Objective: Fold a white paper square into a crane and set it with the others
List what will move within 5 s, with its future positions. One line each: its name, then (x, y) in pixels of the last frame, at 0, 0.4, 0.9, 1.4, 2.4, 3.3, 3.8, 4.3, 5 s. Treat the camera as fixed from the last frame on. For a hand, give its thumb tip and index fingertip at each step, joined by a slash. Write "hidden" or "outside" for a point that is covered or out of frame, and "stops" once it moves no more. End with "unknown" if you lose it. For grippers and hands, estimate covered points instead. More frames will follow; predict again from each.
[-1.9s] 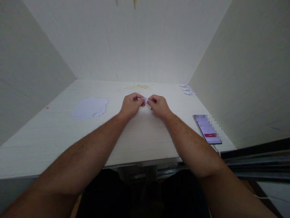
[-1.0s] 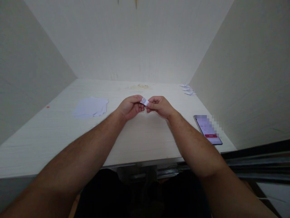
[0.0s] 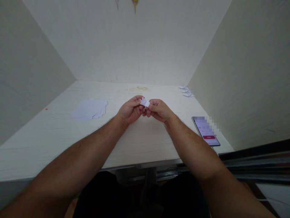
white paper crane: (145, 103) (142, 97) (146, 101) (146, 107) (146, 104) stops
left hand: (144, 100)/(143, 99) (139, 99)/(136, 98) (144, 100)/(141, 101) (147, 103)/(144, 104) (145, 102)/(144, 102) (143, 100)/(141, 100) (142, 99)/(140, 99) (143, 100)/(141, 100) (145, 103)/(142, 102)
right hand: (149, 106)/(150, 109) (148, 99)/(151, 97) (148, 99)/(150, 101) (146, 103)/(149, 106) stops

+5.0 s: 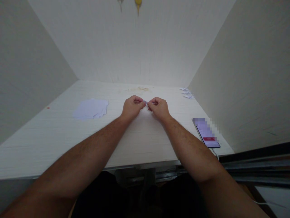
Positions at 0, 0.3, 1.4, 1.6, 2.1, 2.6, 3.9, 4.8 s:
white paper crane: (146, 104) (147, 104) (146, 103) (146, 103) (147, 103) (147, 101) (145, 97) (148, 97)
left hand: (146, 103)/(143, 102) (147, 104)/(144, 104) (144, 102)/(141, 103) (143, 103)/(141, 104) (143, 100)/(143, 103) (141, 98)/(141, 100) (138, 96)/(137, 98) (143, 97)/(142, 100)
right hand: (147, 103)/(149, 104) (147, 102)/(150, 104) (149, 102)/(153, 104) (150, 103)/(153, 104) (152, 101)/(154, 104) (155, 99)/(155, 103) (146, 102)/(150, 102) (151, 100)/(152, 103)

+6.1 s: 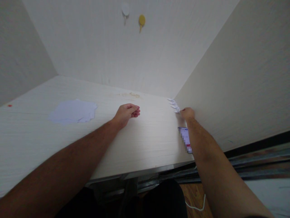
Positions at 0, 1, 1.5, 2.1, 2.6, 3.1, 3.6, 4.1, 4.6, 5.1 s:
white paper square: (74, 111) (74, 111) (74, 111) (74, 111) (74, 111) (74, 111) (74, 111) (80, 112) stops
left hand: (139, 107)/(139, 109) (140, 107)/(139, 109) (140, 108)/(139, 109) (139, 110)/(139, 111) (131, 108)/(129, 111) (81, 115)/(78, 111) (79, 122)/(75, 116) (75, 117)/(71, 119) (82, 121)/(75, 119) (76, 117)/(75, 118)
right hand: (181, 112)/(182, 113) (185, 107)/(184, 111) (183, 110)/(184, 112) (148, 107)/(148, 111) (143, 109)/(144, 114) stops

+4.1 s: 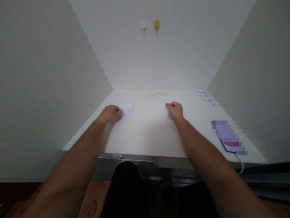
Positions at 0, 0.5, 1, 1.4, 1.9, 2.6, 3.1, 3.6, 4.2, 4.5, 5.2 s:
white paper square: (124, 111) (124, 110) (125, 110) (119, 106) (124, 103) (161, 101) (163, 107) (163, 107) (162, 106) (158, 101) (161, 101)
left hand: (122, 113)/(120, 116) (126, 116)/(122, 115) (122, 114)/(122, 115) (118, 107)/(117, 106) (120, 100)/(122, 99) (157, 104)/(153, 105) (158, 107)/(154, 107) (159, 107)/(154, 107) (156, 106)/(153, 105) (154, 103)/(149, 103) (157, 106)/(157, 104)
right hand: (166, 104)/(168, 108) (166, 104)/(168, 108) (166, 104)/(168, 109) (165, 104)/(168, 109) (165, 104)/(168, 108) (167, 102)/(170, 104) (169, 101)/(171, 103) (171, 100)/(172, 101) (172, 100)/(172, 96) (169, 104)/(167, 101) (169, 99)/(171, 101)

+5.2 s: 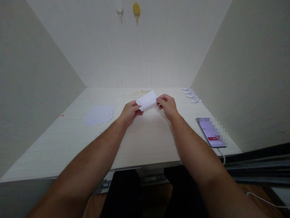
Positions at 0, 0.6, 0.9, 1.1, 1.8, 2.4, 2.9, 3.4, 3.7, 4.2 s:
white paper square: (147, 101) (144, 115) (144, 115) (145, 115) (148, 118) (149, 117) (147, 118) (149, 112) stops
left hand: (143, 107)/(142, 105) (144, 108)/(143, 106) (145, 109)/(145, 107) (146, 108)/(146, 108) (148, 110)/(146, 109) (148, 110)/(146, 110) (147, 109)/(145, 110) (145, 106)/(143, 108) stops
right hand: (156, 99)/(157, 101) (149, 108)/(151, 109) (150, 108)/(151, 109) (150, 108)/(151, 109) (149, 108)/(151, 109) (149, 108)/(151, 109) (148, 108)/(150, 109) (145, 106)/(149, 106) (146, 104)/(152, 107) (149, 102)/(152, 107)

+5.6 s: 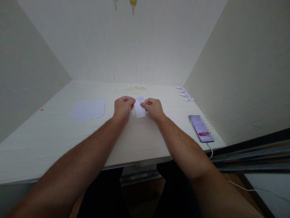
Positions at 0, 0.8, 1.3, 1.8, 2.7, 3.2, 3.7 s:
left hand: (136, 101)/(135, 101) (134, 100)/(133, 101) (134, 100)/(133, 101) (133, 99)/(132, 100) (133, 99)/(131, 100) (140, 101)/(139, 101) (142, 104)/(140, 103)
right hand: (140, 104)/(143, 106) (140, 107)/(141, 107) (140, 107)/(143, 109) (140, 108)/(143, 110) (140, 105)/(143, 110) (141, 104)/(144, 108) (139, 106)/(144, 112)

